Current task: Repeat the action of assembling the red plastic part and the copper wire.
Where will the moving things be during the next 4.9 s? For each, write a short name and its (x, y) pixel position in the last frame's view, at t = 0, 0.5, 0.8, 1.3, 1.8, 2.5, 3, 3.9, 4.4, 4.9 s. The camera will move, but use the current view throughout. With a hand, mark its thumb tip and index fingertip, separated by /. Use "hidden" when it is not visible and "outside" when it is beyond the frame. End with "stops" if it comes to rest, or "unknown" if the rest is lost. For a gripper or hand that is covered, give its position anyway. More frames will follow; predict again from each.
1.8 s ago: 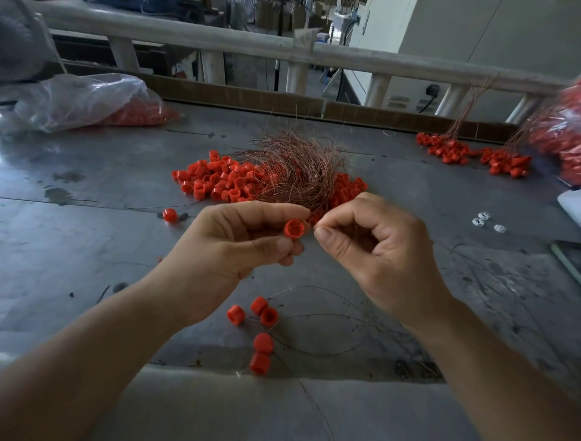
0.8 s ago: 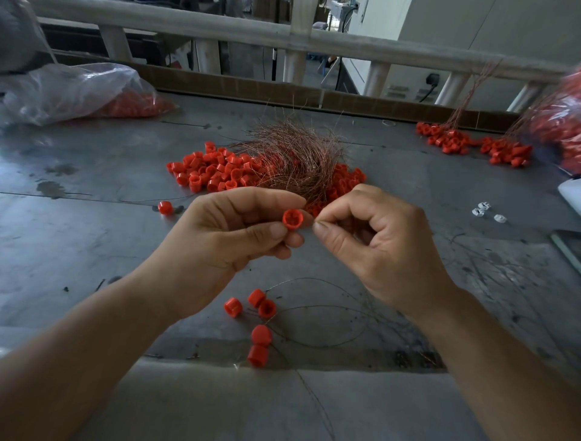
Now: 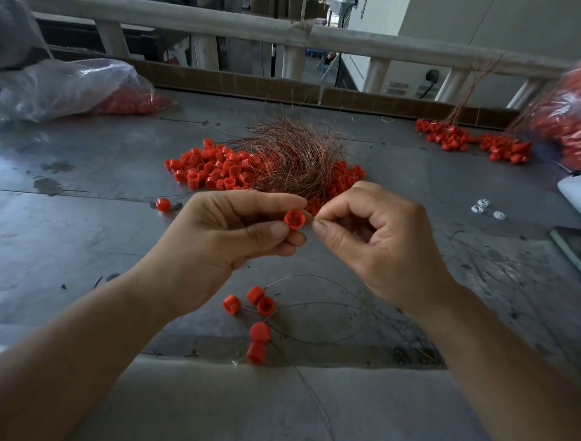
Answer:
red plastic cap: (294, 219) (295, 218) (298, 227) (296, 222) (297, 222) (297, 226) (298, 228) (292, 230) (290, 233) (293, 235)
thin copper wire: (310, 218) (309, 226) (312, 240) (311, 230) (312, 229) (353, 268) (349, 273) (343, 276) (335, 277) (337, 278)
small red plastic insert: hidden hidden hidden hidden hidden hidden hidden (307, 224) (300, 233) (300, 234)
left hand: (280, 235)/(308, 205) (285, 237)/(311, 204) (288, 244)/(313, 216) (286, 242)/(311, 212) (286, 242)/(311, 210) (287, 246)/(311, 217) (288, 248)/(312, 219) (288, 245)/(306, 230) (289, 252)/(305, 234) (290, 255)/(304, 237)
right hand: (310, 220)/(313, 230) (304, 227)/(299, 239) (287, 245)/(291, 255) (296, 236)/(300, 238) (300, 237)/(306, 242) (357, 182)/(355, 186) (361, 208)/(356, 196) (304, 242)/(302, 215) (288, 247)/(287, 226) (288, 249)/(290, 226)

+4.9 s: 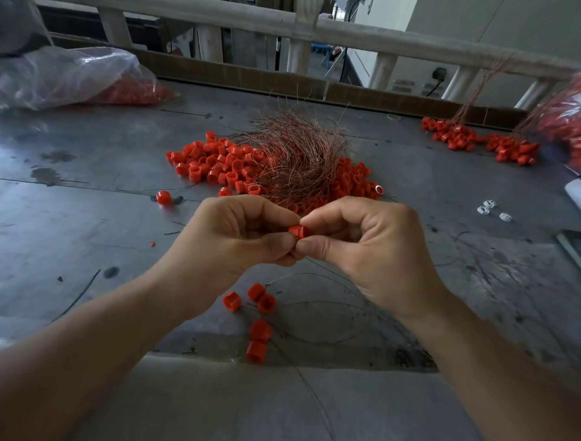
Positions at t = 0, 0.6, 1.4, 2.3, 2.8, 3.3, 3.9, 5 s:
red plastic cap: (297, 232) (299, 236) (306, 246) (305, 237) (301, 236) (295, 255) (277, 224) (238, 279)
thin copper wire: (341, 277) (343, 281) hidden hidden hidden hidden hidden (335, 314)
left hand: (292, 252)/(307, 235) (295, 258)/(314, 236) (318, 279)/(323, 195) (313, 250)/(323, 184) (298, 248)/(312, 191) (330, 276)/(328, 202) (309, 236)/(309, 191) (197, 194)/(216, 185)
right hand: (290, 246)/(294, 222) (291, 246)/(294, 226) (289, 253)/(284, 243) (290, 248)/(285, 211) (297, 232)/(284, 197) (283, 251)/(281, 254) (277, 273)/(283, 194) (285, 277)/(292, 283)

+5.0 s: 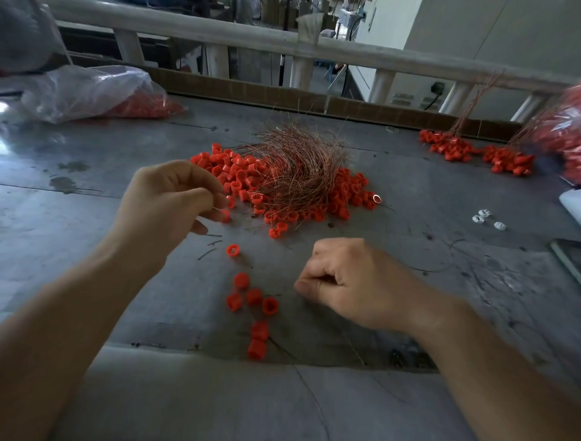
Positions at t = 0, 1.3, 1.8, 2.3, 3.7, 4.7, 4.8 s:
thin copper wire: (331, 314) (334, 290) stops
red plastic cap: (224, 216) hidden (279, 235) (282, 228) (292, 231) stops
thin copper wire: hidden hidden (368, 163) (348, 194) (307, 229) (307, 234) (308, 235)
left hand: (204, 201)/(222, 193) (288, 244)/(285, 242) (289, 251)/(293, 235) (284, 254)/(295, 228) (288, 253)/(313, 216) (287, 243)/(310, 215) (291, 243)/(310, 217)
right hand: (285, 279)/(292, 286) (343, 221)/(335, 205) (367, 188)/(359, 165) (349, 190)/(355, 169) (298, 233)/(312, 219) (304, 237)/(313, 220) (305, 239)/(315, 220)

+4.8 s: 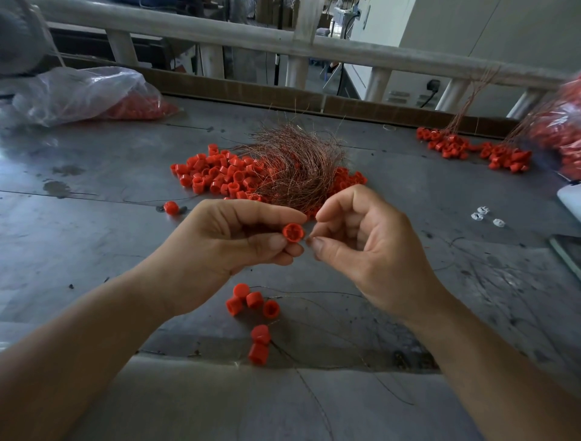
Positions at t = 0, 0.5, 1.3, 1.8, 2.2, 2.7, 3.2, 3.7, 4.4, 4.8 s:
red plastic cap: (293, 233) (296, 237) (290, 231) (291, 235) (289, 234) (291, 237) (286, 233) (288, 239) (292, 245) (299, 254)
thin copper wire: (309, 238) (340, 289) (324, 293) (324, 295) (320, 291) (320, 292) (314, 293) (312, 300) (322, 305) (324, 311)
small red plastic insert: hidden hidden hidden (355, 210) (328, 218) (320, 224) (296, 233) (294, 239) (298, 245) hidden
left hand: (291, 247)/(310, 220) (287, 253)/(311, 230) (283, 249)/(307, 229) (285, 253)/(309, 232) (285, 252)/(311, 228) (286, 253)/(313, 231) (286, 251)/(297, 229) (288, 255)/(299, 232) (288, 259)/(306, 246) (294, 266)/(307, 224)
right hand: (306, 242)/(315, 223) (298, 255)/(316, 229) (346, 218)/(342, 197) (345, 216)/(358, 210) (329, 221)/(317, 210) (322, 227)/(308, 210) (289, 244)/(287, 222) (285, 250)/(287, 229) (291, 254)/(288, 230) (285, 262)/(275, 249)

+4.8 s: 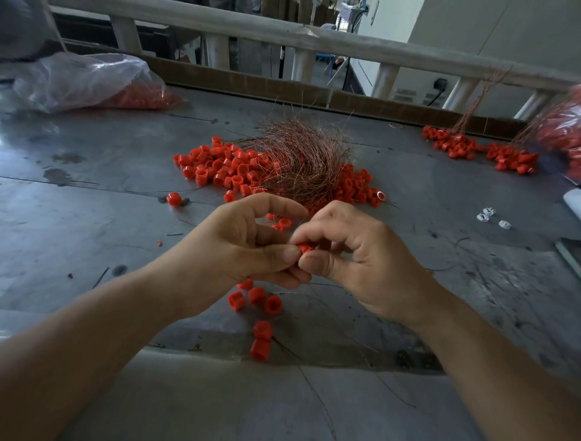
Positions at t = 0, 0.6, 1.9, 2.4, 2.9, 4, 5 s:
red plastic cap: (304, 248) (306, 250) (265, 277) (253, 320) stops
thin copper wire: (329, 306) hidden (317, 284) (333, 315) (333, 315) hidden hidden
red plastic cap: (230, 196) (230, 196) (230, 196) (230, 196) hidden (144, 97) (286, 208)
left hand: (300, 260)/(312, 218) (316, 271)/(322, 193) (236, 195)/(243, 187) (223, 205)/(232, 172) (228, 195)/(236, 186) (112, 75)/(130, 81) (296, 232)/(310, 193)
right hand: (289, 256)/(280, 243) (292, 250)/(288, 252) (293, 259)/(300, 265) (289, 276)/(292, 275) (289, 271)/(293, 273) (293, 264)/(298, 267) (332, 203)/(321, 188)

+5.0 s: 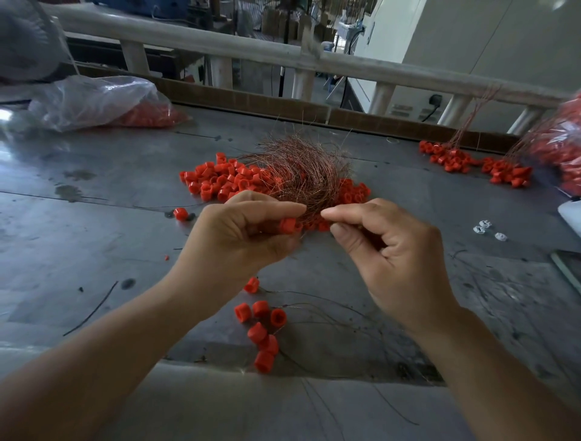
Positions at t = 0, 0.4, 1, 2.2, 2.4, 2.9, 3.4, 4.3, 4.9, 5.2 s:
red plastic cap: (289, 225) (290, 234) (300, 230) (305, 228) (304, 227) (304, 228) (302, 230) (304, 237) (305, 248) (310, 253)
thin copper wire: (315, 216) (314, 224) (319, 229) (324, 231) (323, 231) (323, 233) (323, 234) (320, 253) (341, 297) (345, 303)
left hand: (299, 248)/(311, 212) (304, 259)/(302, 226) (307, 257)/(316, 224) (292, 242)/(315, 214) (296, 245)/(317, 218) (292, 245)/(317, 218) (285, 242)/(311, 212) (294, 254)/(317, 232) (293, 264)/(319, 246) (299, 269)/(324, 250)
right hand: (332, 220)/(321, 206) (328, 222)/(318, 214) (323, 224)/(324, 230) (331, 226)/(331, 236) (330, 228)/(329, 238) (329, 231)/(331, 242) (330, 230)/(332, 241) (303, 260)/(300, 264) (342, 229)/(335, 213) (342, 229)/(342, 226)

